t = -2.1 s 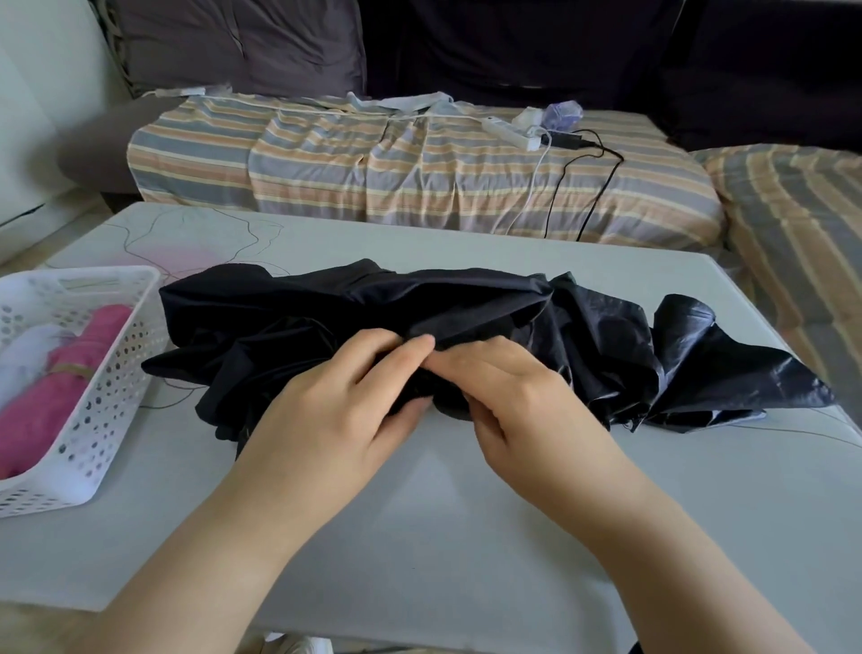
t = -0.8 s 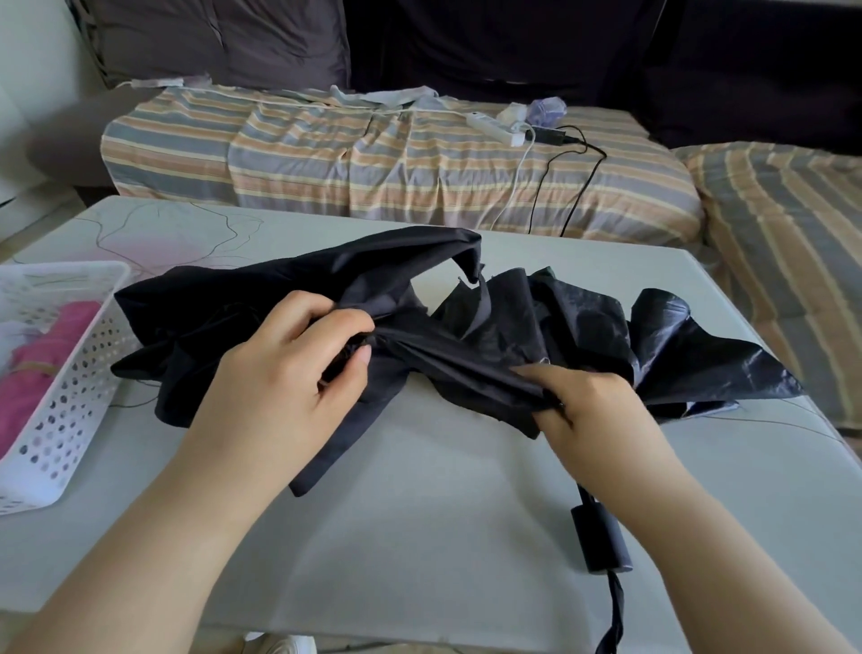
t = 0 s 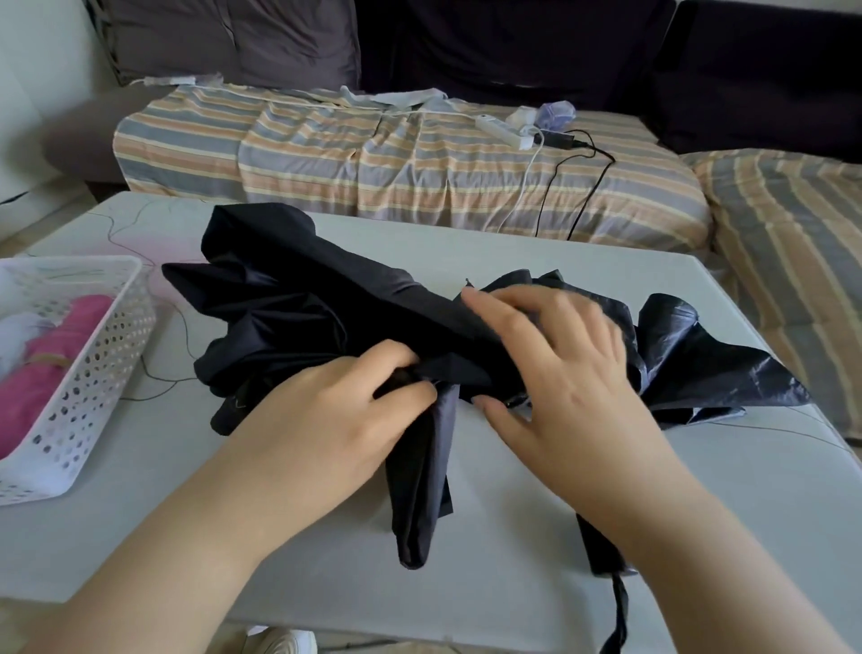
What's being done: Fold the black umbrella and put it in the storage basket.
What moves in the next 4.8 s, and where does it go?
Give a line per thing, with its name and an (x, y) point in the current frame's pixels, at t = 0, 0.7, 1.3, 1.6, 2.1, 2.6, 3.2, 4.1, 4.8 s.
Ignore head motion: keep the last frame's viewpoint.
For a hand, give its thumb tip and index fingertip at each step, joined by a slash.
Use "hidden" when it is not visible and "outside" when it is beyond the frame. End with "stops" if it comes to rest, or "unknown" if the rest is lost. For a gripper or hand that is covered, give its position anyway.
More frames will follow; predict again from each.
black folding umbrella with push-button handle: (357, 344) (360, 346) (359, 346) (365, 347) (361, 340) (334, 340) (275, 345) (393, 365) (398, 343)
left hand: (384, 404)/(413, 390) (433, 416)/(459, 386) (372, 385)/(389, 373) (372, 379)/(386, 374) (379, 396)/(410, 379) (369, 386)/(377, 374) (292, 386)/(311, 381) (402, 432)/(340, 335) (352, 342)/(376, 391)
right hand: (485, 391)/(475, 300) (475, 408)/(423, 364) (519, 373)/(494, 359) (587, 389)/(522, 337) (492, 437)/(479, 414) (484, 390)/(472, 401) (344, 415)/(314, 330) (398, 310)/(423, 337) (530, 328)/(527, 368)

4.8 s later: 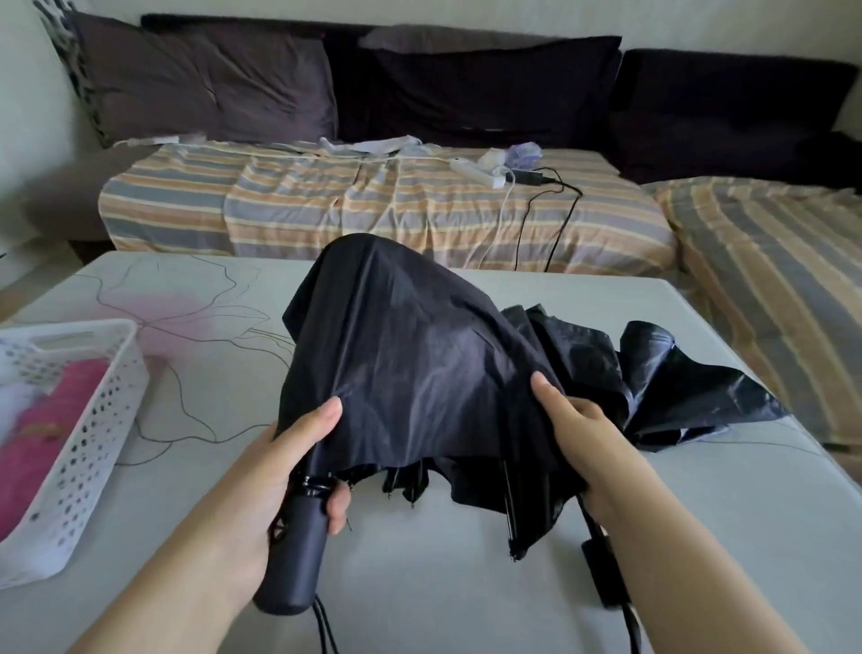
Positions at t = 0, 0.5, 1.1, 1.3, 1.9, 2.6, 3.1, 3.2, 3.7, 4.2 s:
black folding umbrella with push-button handle: (397, 391) (422, 413) (440, 416) (440, 412) (420, 381) (428, 382) (473, 414) (478, 416) (479, 426) (506, 460)
left hand: (359, 402)/(379, 440) (381, 417)/(401, 475) (472, 492)/(469, 473) (452, 480)/(483, 486) (446, 459)/(432, 448) (432, 469)/(409, 444) (448, 518)/(421, 467) (456, 533)/(424, 474) (449, 513)/(423, 468) (453, 551)/(453, 442)
right hand: (521, 367)/(520, 404) (471, 449)/(460, 434) (467, 434)/(454, 432) (462, 453)/(443, 445) (574, 401)/(548, 346) (591, 385)/(601, 321) (576, 349)/(580, 354) (576, 349)/(575, 348) (608, 382)/(570, 378) (598, 418)/(559, 406)

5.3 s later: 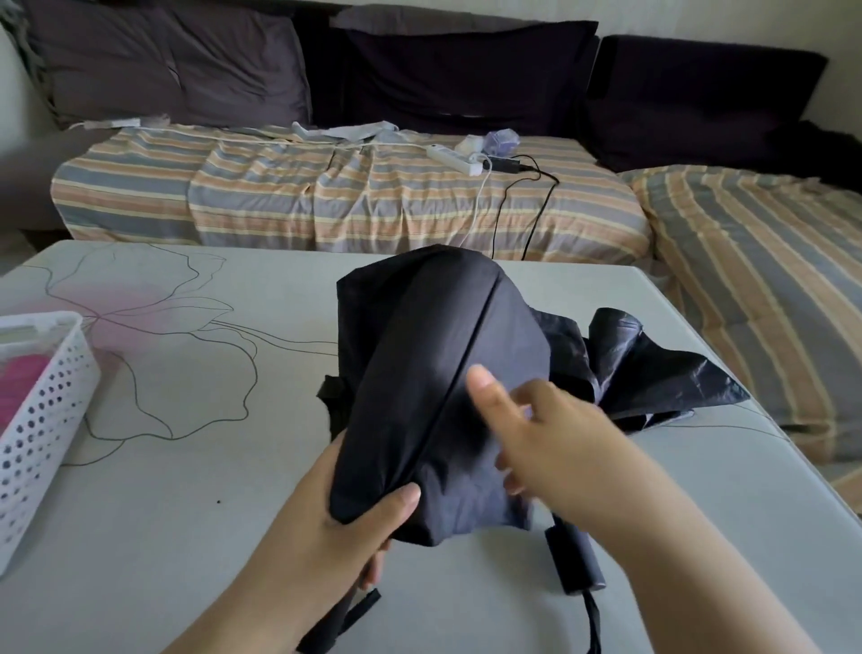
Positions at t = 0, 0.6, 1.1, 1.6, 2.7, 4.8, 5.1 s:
black folding umbrella with push-button handle: (424, 418) (460, 391) (452, 401) (474, 366) hidden hidden (421, 349)
left hand: (426, 489)/(404, 453) (427, 451)/(352, 401) (427, 459)/(441, 499) (399, 426)/(376, 418) unknown
right hand: (464, 366)/(496, 420) (473, 371)/(473, 359) (473, 363)/(467, 355) (485, 355)/(509, 321) unknown

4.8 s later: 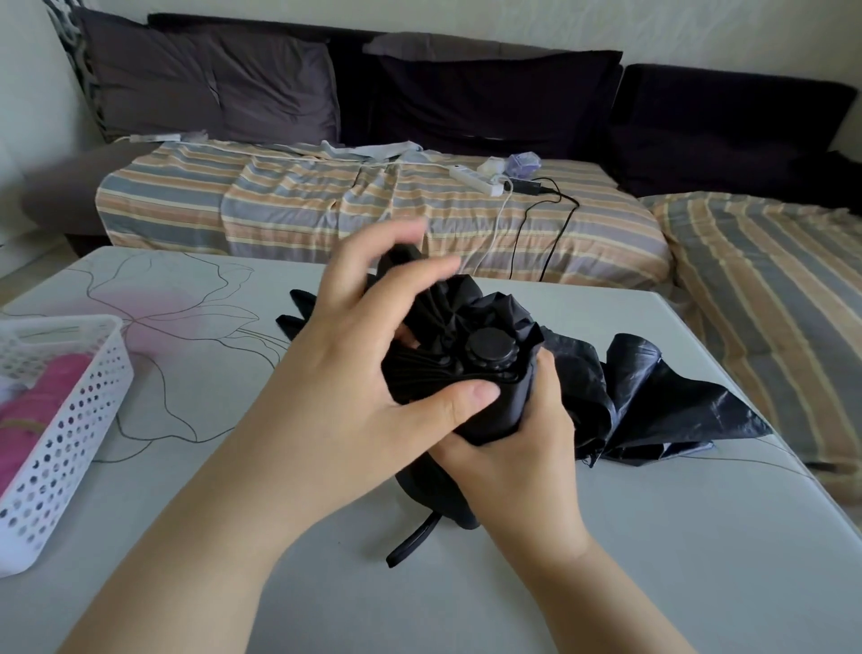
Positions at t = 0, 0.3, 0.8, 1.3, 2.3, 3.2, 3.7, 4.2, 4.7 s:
black folding umbrella with push-button handle: hidden (447, 370) (454, 395) (464, 389) (480, 428) (473, 426) (432, 409) (411, 391) (389, 378)

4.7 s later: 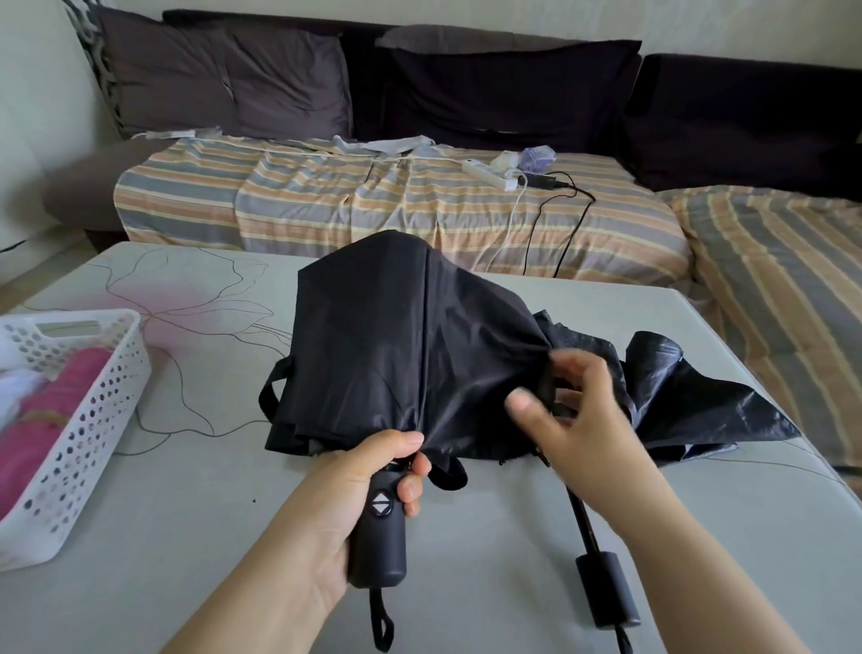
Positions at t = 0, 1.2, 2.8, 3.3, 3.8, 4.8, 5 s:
black folding umbrella with push-button handle: (408, 375) (466, 408) (485, 432) (506, 443) (508, 463) (498, 431) (499, 458)
left hand: (427, 447)/(422, 478) (471, 461)/(494, 562) (453, 448)/(421, 505) (491, 445)/(502, 486) (476, 465)/(487, 533) (470, 458)/(421, 534) (493, 472)/(469, 505)
right hand: (506, 396)/(540, 356) (463, 372)/(478, 370) (534, 369)/(532, 355) (568, 367)/(566, 351) (563, 374)/(545, 353) (538, 364)/(537, 358) (548, 377)/(553, 368)

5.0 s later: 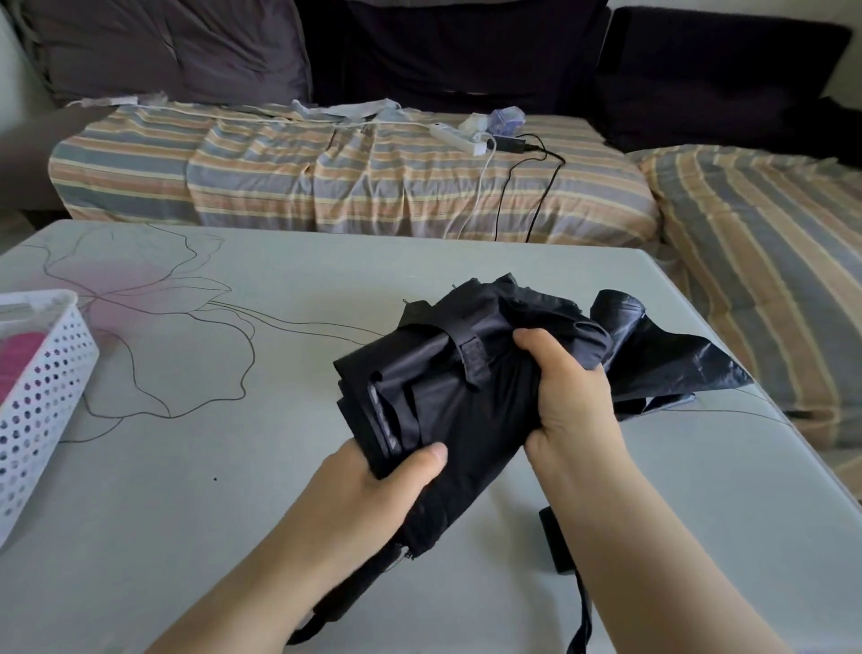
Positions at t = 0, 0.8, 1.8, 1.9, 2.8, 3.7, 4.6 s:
black folding umbrella with push-button handle: (455, 418) (421, 403) (441, 377) (447, 384) (428, 401) (428, 413) (415, 384)
left hand: (445, 432)/(426, 466) (419, 395)/(444, 475) (464, 439)/(428, 373) (450, 434)/(424, 361) (439, 421)/(448, 460) (392, 413)/(397, 482) (391, 394)/(399, 451)
right hand: (504, 335)/(511, 327) (447, 346)/(464, 340) (420, 383)/(432, 386) (428, 374)/(430, 358) (439, 353)/(501, 315) (550, 282)/(556, 293) (419, 348)/(452, 312)

